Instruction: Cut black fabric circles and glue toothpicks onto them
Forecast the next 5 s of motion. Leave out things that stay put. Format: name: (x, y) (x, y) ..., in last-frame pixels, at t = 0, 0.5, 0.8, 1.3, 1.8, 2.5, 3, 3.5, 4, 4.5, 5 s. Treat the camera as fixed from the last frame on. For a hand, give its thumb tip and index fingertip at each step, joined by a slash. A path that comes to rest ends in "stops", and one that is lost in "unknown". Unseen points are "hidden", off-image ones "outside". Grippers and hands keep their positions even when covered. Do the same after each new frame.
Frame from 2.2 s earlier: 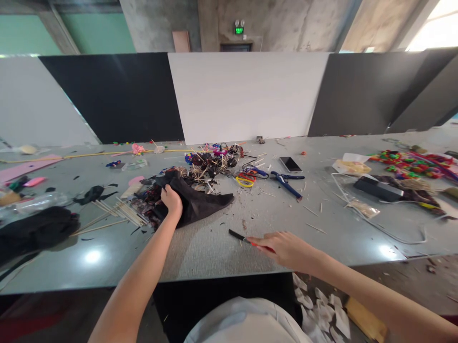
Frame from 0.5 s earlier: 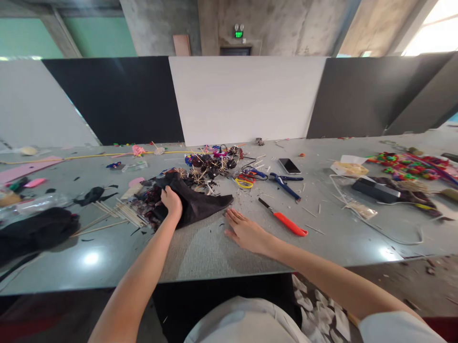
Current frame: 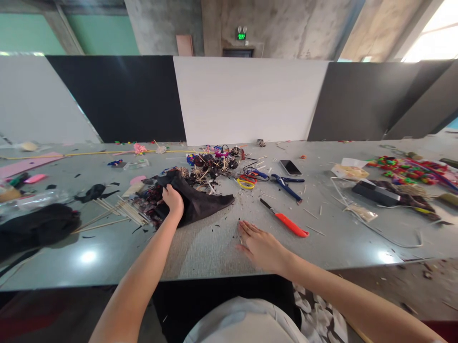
red-handled knife: (284, 220) (284, 220) (278, 215) (281, 217) (259, 234) (252, 228) (253, 229) (251, 222) (256, 212) (269, 221) (301, 230)
right hand: (237, 245)/(236, 226) (241, 237)/(239, 223) (271, 218)/(272, 211) (278, 219)/(283, 216) (263, 242)/(248, 229) (258, 232)/(247, 224) (255, 232)/(246, 222) (255, 225)/(248, 219) (258, 214)/(255, 212) (271, 221)/(266, 218) (299, 227)/(292, 221)

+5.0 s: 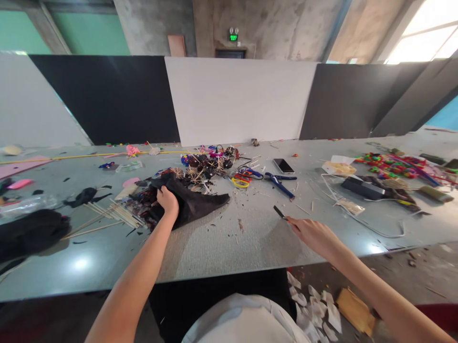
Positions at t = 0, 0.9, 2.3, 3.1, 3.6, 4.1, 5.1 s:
red-handled knife: (293, 225) (311, 217) (278, 235) (277, 229) (283, 232) (278, 219) (293, 215)
right hand: (292, 222)/(286, 217) (259, 239)/(258, 221) (285, 241)/(270, 228) (277, 230)/(267, 225) (279, 228)/(268, 224) (280, 223)/(271, 217) (235, 245)/(236, 220)

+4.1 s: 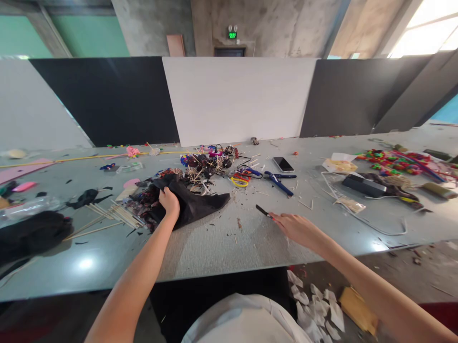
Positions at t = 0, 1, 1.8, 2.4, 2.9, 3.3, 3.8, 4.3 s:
black fabric piece: (191, 203) (191, 204) (203, 195) (220, 183) (212, 156) (211, 152) (205, 174) (207, 168)
red-handled knife: (276, 219) (292, 215) stops
right hand: (279, 223)/(271, 217) (234, 246)/(235, 221) (212, 340)/outside (243, 178)/(241, 171) (256, 123)/(251, 134) (250, 131)/(249, 139) (244, 153)/(246, 159) (253, 162)/(254, 166)

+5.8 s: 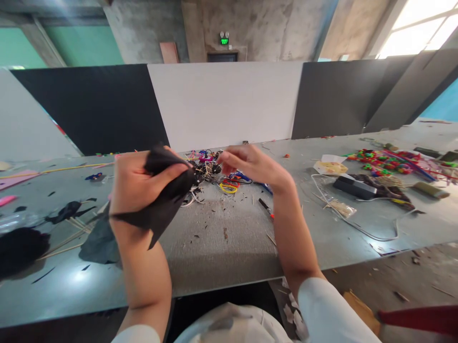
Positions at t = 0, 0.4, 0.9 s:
black fabric piece: (154, 210) (171, 201) (182, 190)
left hand: (187, 163)/(183, 169) (199, 162)/(194, 164) (196, 170)/(193, 172)
right hand: (221, 157)/(222, 169) (187, 180)/(198, 176) (211, 192)/(227, 187)

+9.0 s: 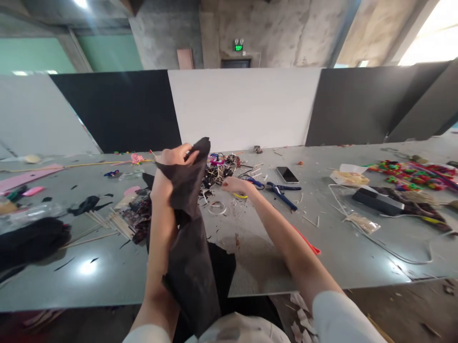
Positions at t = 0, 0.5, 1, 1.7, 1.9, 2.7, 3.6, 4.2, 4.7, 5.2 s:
black fabric piece: (190, 233) (205, 214) (202, 213) (200, 216) (200, 215) (203, 217) (209, 220) stops
yellow and red scissors: (240, 194) (240, 193) (245, 198) (256, 210) (255, 218) (249, 221) stops
left hand: (197, 154)/(192, 157) (205, 156)/(199, 165) (199, 151)/(189, 162) (196, 149)/(186, 161) (193, 148)/(182, 161) (197, 153)/(203, 156) (214, 162)/(214, 168) (216, 163)/(216, 168) (219, 166)/(219, 171) (225, 168)/(224, 175)
right hand: (222, 189)/(224, 191) (240, 192)/(243, 190) (244, 197)/(250, 199) (247, 212)/(257, 208) (246, 220)/(255, 215) (241, 227)/(250, 224) (242, 223)/(251, 221) (244, 223)/(257, 224) (241, 223)/(251, 220) (240, 221)/(254, 223)

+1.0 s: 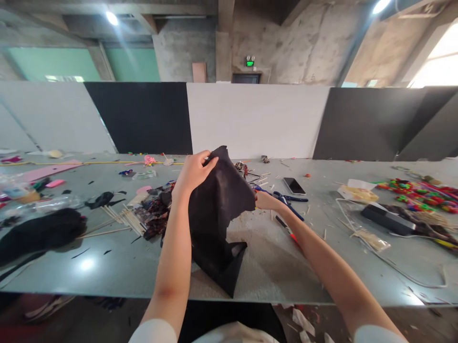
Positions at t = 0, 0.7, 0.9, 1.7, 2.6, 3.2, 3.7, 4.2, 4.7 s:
black fabric piece: (215, 214) (214, 217) (213, 217) (216, 219) (222, 222) (222, 222) (223, 221) (224, 224) (228, 225)
yellow and red scissors: (252, 206) (264, 217) (263, 225) (257, 227) stops
left hand: (216, 158)/(206, 167) (214, 156)/(204, 166) (212, 154)/(200, 165) (215, 160)/(218, 163) (229, 169)/(228, 174) (231, 169)/(230, 174) (234, 172)/(233, 177) (239, 175)/(237, 181) (245, 178)/(242, 185)
right hand: (251, 205)/(257, 207) (255, 218)/(264, 216) (254, 226)/(262, 222) (248, 233)/(257, 231) (249, 229)/(258, 228) (251, 229)/(264, 231) (248, 229)/(259, 227) (248, 227)/(261, 230) (247, 230)/(254, 226)

